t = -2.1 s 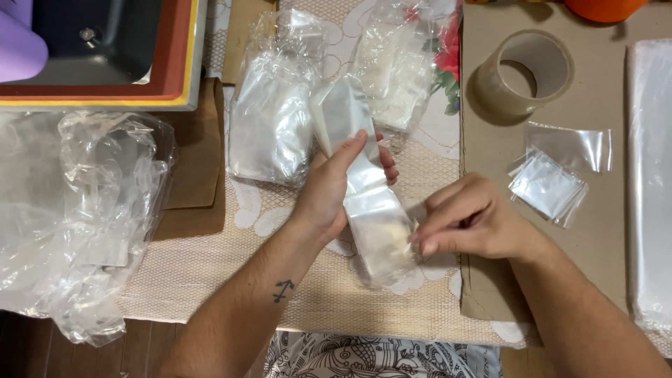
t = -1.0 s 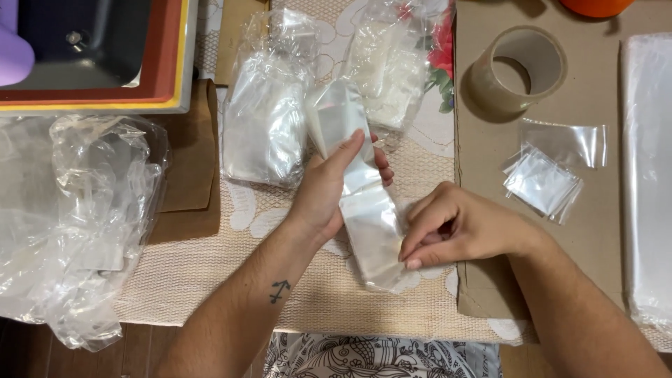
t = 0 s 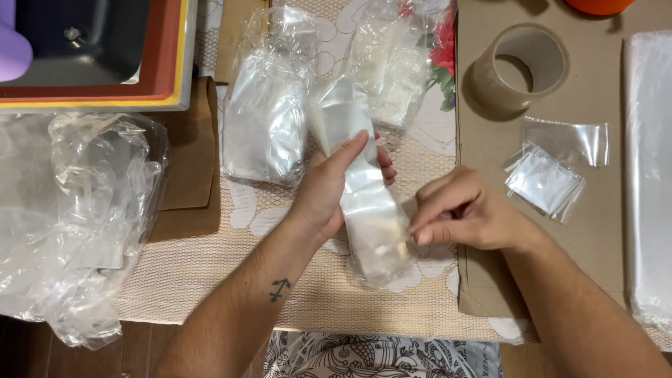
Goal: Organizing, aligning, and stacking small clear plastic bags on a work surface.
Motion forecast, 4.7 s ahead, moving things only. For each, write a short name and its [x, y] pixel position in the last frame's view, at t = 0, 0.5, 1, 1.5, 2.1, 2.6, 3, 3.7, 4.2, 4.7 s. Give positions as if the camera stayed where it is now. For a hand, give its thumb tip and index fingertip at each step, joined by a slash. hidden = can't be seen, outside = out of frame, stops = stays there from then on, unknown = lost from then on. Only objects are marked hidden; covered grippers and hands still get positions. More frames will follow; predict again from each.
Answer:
stack of long clear plastic bags: [362, 187] [376, 196] [362, 184] [363, 185] [360, 184] [377, 195] [362, 183] [371, 196] stops
small shiny clear plastic bag: hidden hidden hidden hidden hidden hidden hidden hidden [371, 127] [609, 74]
left hand: [365, 132]/[380, 141] [416, 174]/[400, 141] [362, 132]/[377, 138] [383, 144]/[381, 135] [361, 131]/[376, 140] [422, 173]/[406, 145] [356, 125]/[377, 139] [372, 140]/[388, 143] [355, 135]/[367, 135] [389, 162]/[391, 148]
right hand: [413, 243]/[411, 240] [405, 168]/[406, 152] [413, 258]/[410, 253] [414, 189]/[410, 178] [410, 258]/[407, 252] [405, 164]/[409, 158] [417, 241]/[421, 246] [380, 194]/[375, 175] [427, 156]/[420, 156] [646, 51]/[649, 57]

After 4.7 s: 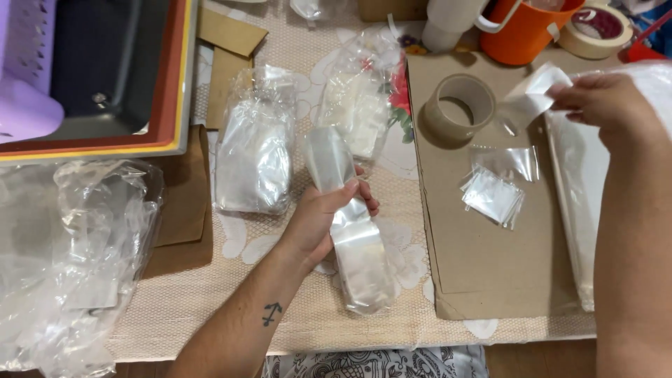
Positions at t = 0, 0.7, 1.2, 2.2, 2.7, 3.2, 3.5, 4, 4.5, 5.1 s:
stack of long clear plastic bags: [350, 218] [343, 224] [355, 224] [377, 205] [379, 208] [388, 174] [404, 193] [408, 200] [381, 182] [395, 182]
small shiny clear plastic bag: [528, 105] [506, 114] stops
left hand: [360, 184]/[362, 172] [352, 179]/[361, 169] [361, 183]/[367, 176] [385, 244]/[395, 206] [380, 226]/[378, 191] [365, 179]/[359, 169] [374, 186]/[380, 188] [378, 192]/[388, 194] [377, 193]/[356, 172] [379, 215]/[373, 159]
right hand: [551, 87]/[554, 91] [353, 217]/[339, 214] [361, 221]/[348, 221] [371, 194]/[385, 126] [378, 206]/[381, 189] [385, 185]/[396, 169] [368, 239]/[399, 132] [372, 216]/[394, 168] [376, 190]/[386, 182] [396, 185]/[392, 180]

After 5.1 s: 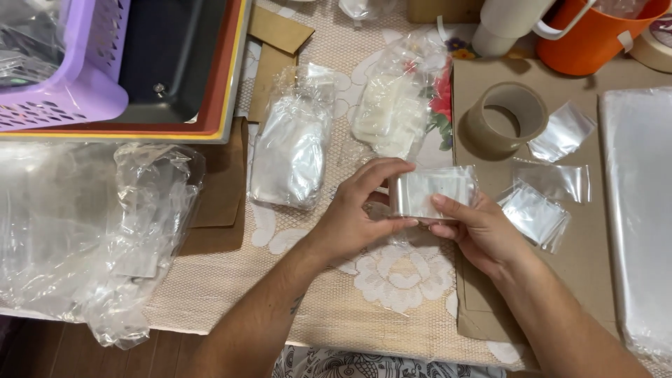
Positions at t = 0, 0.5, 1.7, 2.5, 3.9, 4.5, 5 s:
stack of long clear plastic bags: [433, 193] [432, 197] [439, 204] [443, 207] [455, 209] [430, 198] [430, 198]
left hand: [413, 226]/[413, 168] [406, 225]/[417, 193] [405, 228]/[445, 171] [416, 227]/[446, 187] [423, 219]/[475, 176] [407, 199]/[401, 163] [433, 188]/[395, 155]
right hand: [433, 196]/[429, 190] [426, 204]/[426, 188] [413, 207]/[413, 208] [423, 208]/[416, 203] [422, 211]/[421, 209] [428, 204]/[425, 195] [423, 203]/[422, 193]

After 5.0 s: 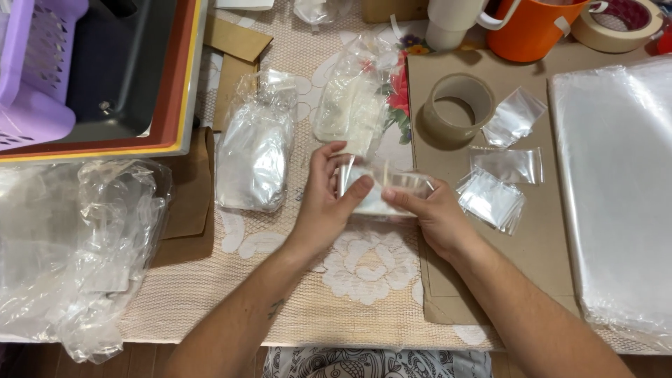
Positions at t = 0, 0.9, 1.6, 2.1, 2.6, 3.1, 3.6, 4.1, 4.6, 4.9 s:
stack of long clear plastic bags: [384, 191] [385, 189] [369, 211] [371, 209] [371, 206] [369, 213] [378, 216] [643, 163] [641, 228] [636, 232]
flat transparent rectangular bag: [507, 165] [507, 165] [507, 165] [507, 165] [507, 165] [507, 165] [507, 165] [507, 165] [538, 171] [560, 124]
left hand: [378, 182]/[349, 153] [363, 190]/[356, 171] [354, 224]/[352, 199] [349, 225]/[349, 187] [348, 215]/[342, 188] [365, 242]/[365, 172] [354, 234]/[378, 187] [473, 162]/[514, 162] [539, 154]/[550, 156] [566, 102]/[563, 98]
right hand: [378, 197]/[381, 187] [372, 196]/[376, 185] [363, 233]/[365, 195] [374, 218]/[370, 201] [376, 207]/[381, 204] [355, 205]/[357, 202] [355, 220]/[354, 207] [655, 172]/[655, 188] [653, 234]/[648, 227] [640, 238]/[633, 225]

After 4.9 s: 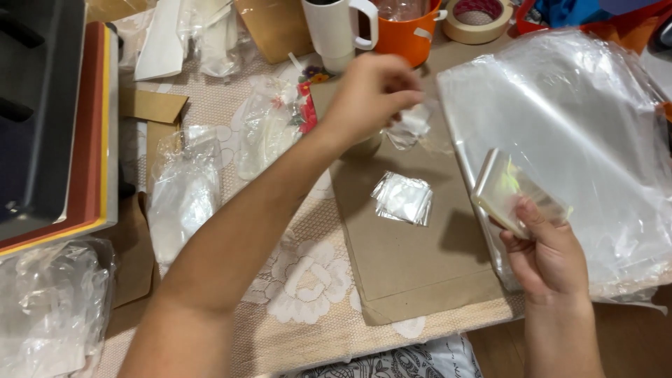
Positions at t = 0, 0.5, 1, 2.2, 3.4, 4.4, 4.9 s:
stack of long clear plastic bags: [519, 195] [358, 220] [358, 226] [294, 344] [357, 213] [330, 224] [317, 234]
flat transparent rectangular bag: [422, 121] [308, 206] [302, 215] [442, 150] stops
clear package of shiny plastic bags: [185, 197] [185, 197] [185, 197] [185, 197] [185, 197] [185, 197] [198, 204]
left hand: [421, 101]/[418, 99] [296, 208]/[293, 208] [282, 224]/[283, 218] [369, 177]/[375, 185] [61, 320]/[64, 308] [159, 238]/[147, 210] [195, 137]/[190, 141]
right hand: [520, 201]/[519, 190] [371, 225]/[373, 206] [364, 232]/[365, 217] [318, 328]/[304, 308] [352, 206]/[347, 211] [328, 219]/[335, 231] [316, 228]/[309, 228]

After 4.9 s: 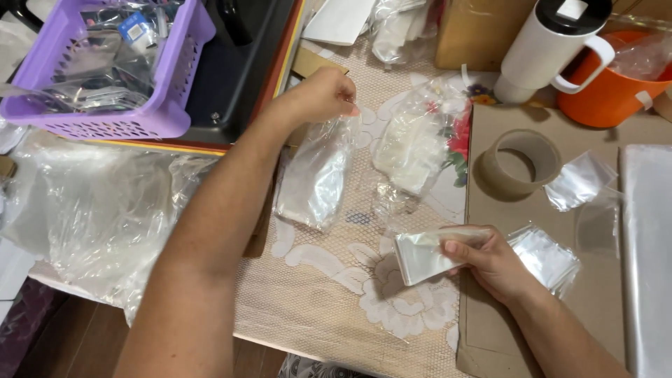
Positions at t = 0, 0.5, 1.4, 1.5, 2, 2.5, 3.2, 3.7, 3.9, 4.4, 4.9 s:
stack of long clear plastic bags: [439, 253] [437, 254] [442, 253] [443, 251] [443, 253] [444, 251] [450, 279] [454, 243] [452, 231] [466, 220] [456, 228]
clear package of shiny plastic bags: [318, 171] [346, 126] [340, 186] [343, 170] [336, 171] [343, 167] stops
crinkled scrap of clear plastic: hidden hidden hidden hidden hidden [247, 253] [394, 242] [377, 223] [383, 218] [398, 218] [398, 218]
left hand: [354, 111]/[348, 113] [347, 74]/[312, 87] [322, 222]/[332, 188] [333, 204]/[333, 171] [298, 206]/[306, 193] [236, 234]/[241, 239] [375, 204]/[374, 214] [349, 196]/[343, 201] [345, 195]/[336, 195] [344, 197]/[326, 170] unknown
right hand: [442, 248]/[431, 244] [444, 248]/[427, 241] [446, 247]/[434, 242] [444, 246]/[434, 240] [445, 248]/[433, 241] [449, 245]/[446, 259] [452, 268]/[439, 266] [460, 236]/[453, 223] [456, 227]/[455, 213] [471, 218]/[474, 207] [464, 230]/[461, 219]

